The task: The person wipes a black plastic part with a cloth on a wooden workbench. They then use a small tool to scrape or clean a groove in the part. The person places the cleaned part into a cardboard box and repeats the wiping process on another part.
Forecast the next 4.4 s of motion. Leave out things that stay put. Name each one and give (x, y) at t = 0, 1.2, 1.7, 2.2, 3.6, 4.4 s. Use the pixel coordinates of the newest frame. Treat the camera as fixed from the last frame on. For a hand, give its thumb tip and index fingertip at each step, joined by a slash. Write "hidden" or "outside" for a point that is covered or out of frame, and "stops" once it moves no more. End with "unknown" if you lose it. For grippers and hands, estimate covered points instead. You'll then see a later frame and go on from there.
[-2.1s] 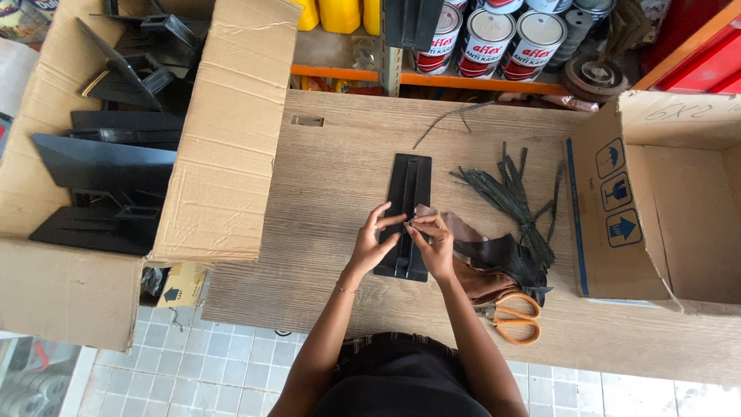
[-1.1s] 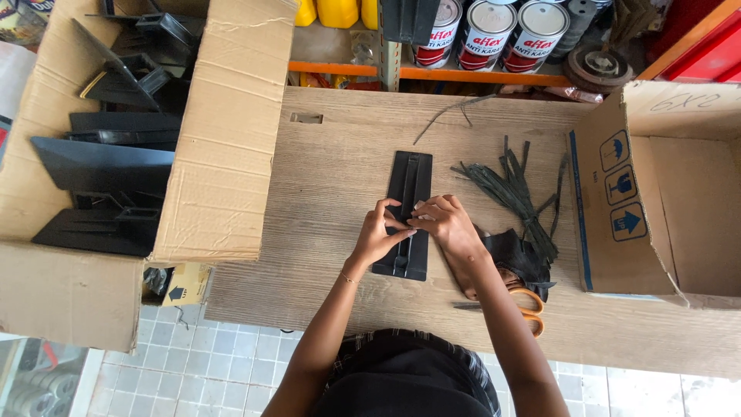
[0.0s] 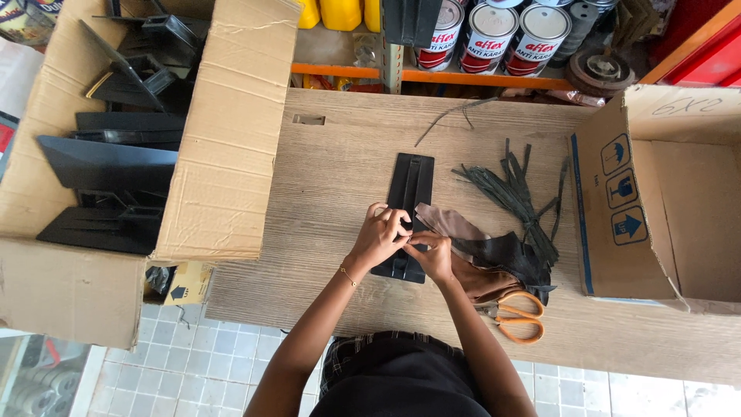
black plastic trowel with handle: (408, 218) (408, 224) (408, 224) (407, 224) (406, 228) (402, 233)
left hand: (408, 237)/(409, 220) (413, 246)/(412, 238) (413, 240)/(410, 237) (414, 248)/(412, 244) (411, 247)/(412, 245) (404, 244)/(405, 243)
right hand: (400, 245)/(407, 243) (416, 241)/(415, 239) (419, 237)/(412, 239) (420, 239)/(423, 239) (401, 253)/(402, 226) (403, 259)/(406, 244)

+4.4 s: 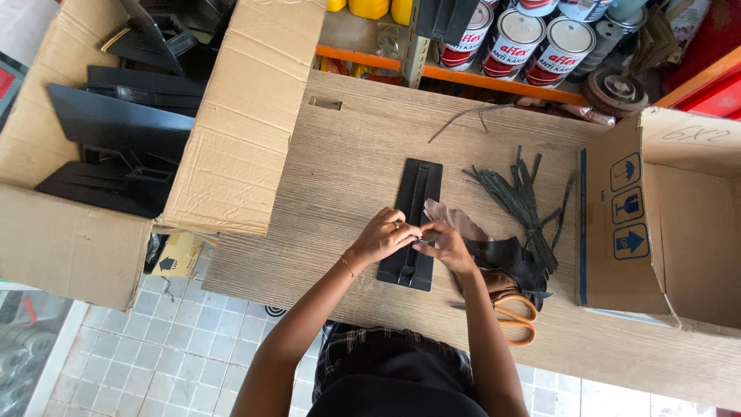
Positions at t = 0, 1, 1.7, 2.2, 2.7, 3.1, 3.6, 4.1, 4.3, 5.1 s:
left hand: (414, 235)/(416, 234) (416, 236)/(420, 223) (416, 234)/(413, 232) (416, 234)/(409, 234) (414, 241)/(403, 243) (416, 243)/(407, 247) (418, 234)/(405, 243) (415, 236)/(396, 233) (414, 232)/(398, 229) (424, 224)/(406, 212)
right hand: (411, 250)/(416, 235) (421, 245)/(422, 243) (411, 239)/(424, 229) (401, 244)/(408, 239) (417, 236)/(408, 236) (413, 238)/(411, 232) (422, 231)/(450, 220) (425, 231)/(452, 229) (426, 230)/(435, 222) (420, 234)/(421, 228)

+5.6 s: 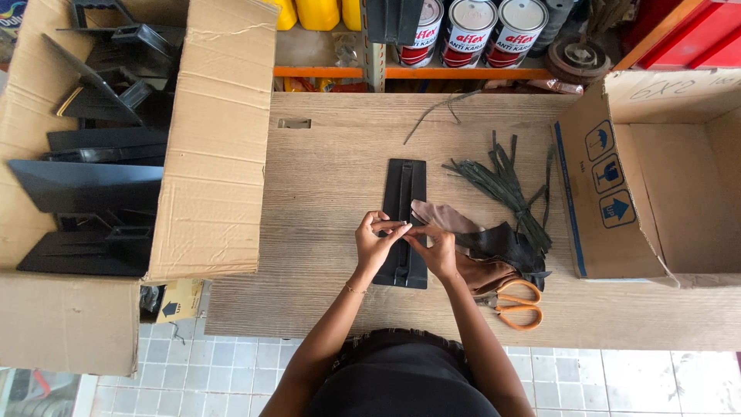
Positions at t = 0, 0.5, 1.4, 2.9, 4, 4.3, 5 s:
black plastic trowel with handle: (404, 222) (404, 222) (403, 225) (401, 238) stops
left hand: (410, 226)/(390, 217) (410, 225)/(392, 217) (402, 232)/(399, 230) (409, 249)/(407, 251) (414, 246)/(410, 232) (411, 246)/(405, 241) (409, 246)/(405, 243)
right hand: (405, 236)/(408, 232) (403, 234)/(405, 228) (407, 231)/(411, 229) (415, 252)/(408, 249) (406, 239)/(418, 242) (407, 238)/(428, 250) (415, 237)/(414, 240)

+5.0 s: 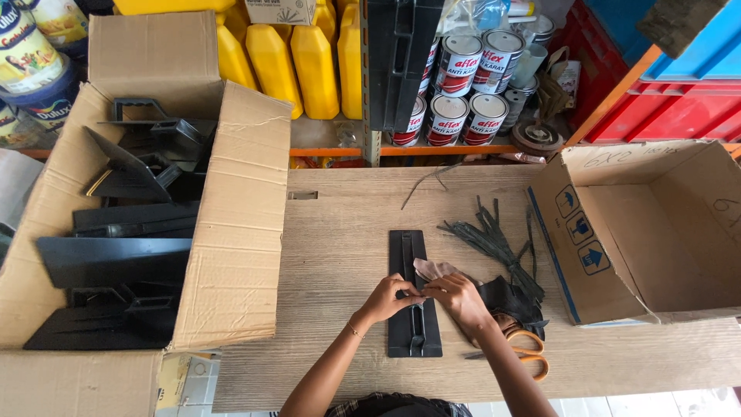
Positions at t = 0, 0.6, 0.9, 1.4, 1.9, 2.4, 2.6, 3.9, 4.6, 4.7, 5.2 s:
left hand: (421, 302)/(416, 299) (422, 294)/(418, 292) (416, 292)/(416, 291) (418, 303)/(417, 297) (419, 305)/(420, 305) (411, 299)/(415, 298) (411, 301)/(414, 297) (401, 299)/(397, 301) (403, 301)/(390, 291) (404, 300)/(391, 290) (406, 304)/(395, 286)
right hand: (427, 292)/(426, 295) (428, 285)/(429, 289) (424, 289)/(419, 289) (420, 289)/(424, 290) (415, 316)/(418, 315) (406, 306)/(412, 306) (409, 306)/(422, 298) (410, 301)/(425, 289) (409, 296)/(411, 294) (410, 297)/(408, 295) (411, 304)/(409, 294)

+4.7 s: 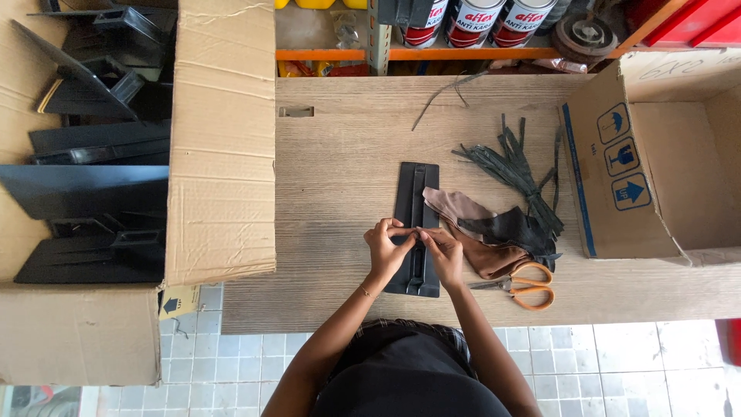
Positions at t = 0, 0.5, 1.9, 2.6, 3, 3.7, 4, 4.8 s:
left hand: (412, 235)/(399, 225) (415, 239)/(404, 220) (416, 239)/(402, 225) (413, 237)/(407, 223) (416, 235)/(410, 228) (415, 235)/(406, 228) (416, 237)/(406, 230) (423, 239)/(422, 233)
right hand: (420, 232)/(417, 230) (421, 240)/(419, 230) (420, 239)/(441, 242) (419, 239)/(431, 239) (420, 238)/(424, 241) (422, 234)/(427, 240) (423, 235)/(440, 248) (426, 236)/(448, 242)

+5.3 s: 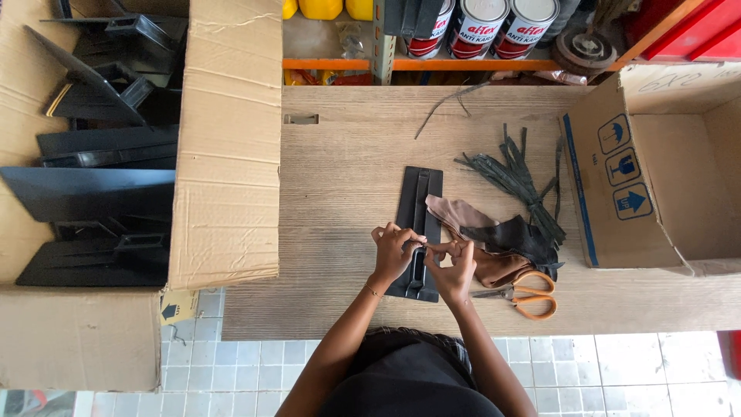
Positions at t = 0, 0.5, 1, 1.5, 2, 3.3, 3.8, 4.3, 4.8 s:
black plastic trowel with handle: (418, 233) (419, 233) (419, 233) (419, 236) (421, 222) (417, 216) (414, 223) (416, 225) (408, 228)
left hand: (423, 243)/(420, 243) (428, 242)/(421, 237) (425, 245)/(419, 240) (417, 294)/(420, 241) (432, 269)/(434, 236) (438, 261)/(434, 216) (440, 252)/(437, 224) (429, 238)/(432, 226) (416, 264)/(410, 247)
right hand: (429, 252)/(451, 257) (430, 244)/(434, 237) (427, 247)/(427, 247) (423, 271)/(424, 273) (412, 282)/(424, 286) (404, 298)/(407, 273) (401, 275)/(401, 270) (404, 283)/(399, 283) (413, 253)/(403, 243)

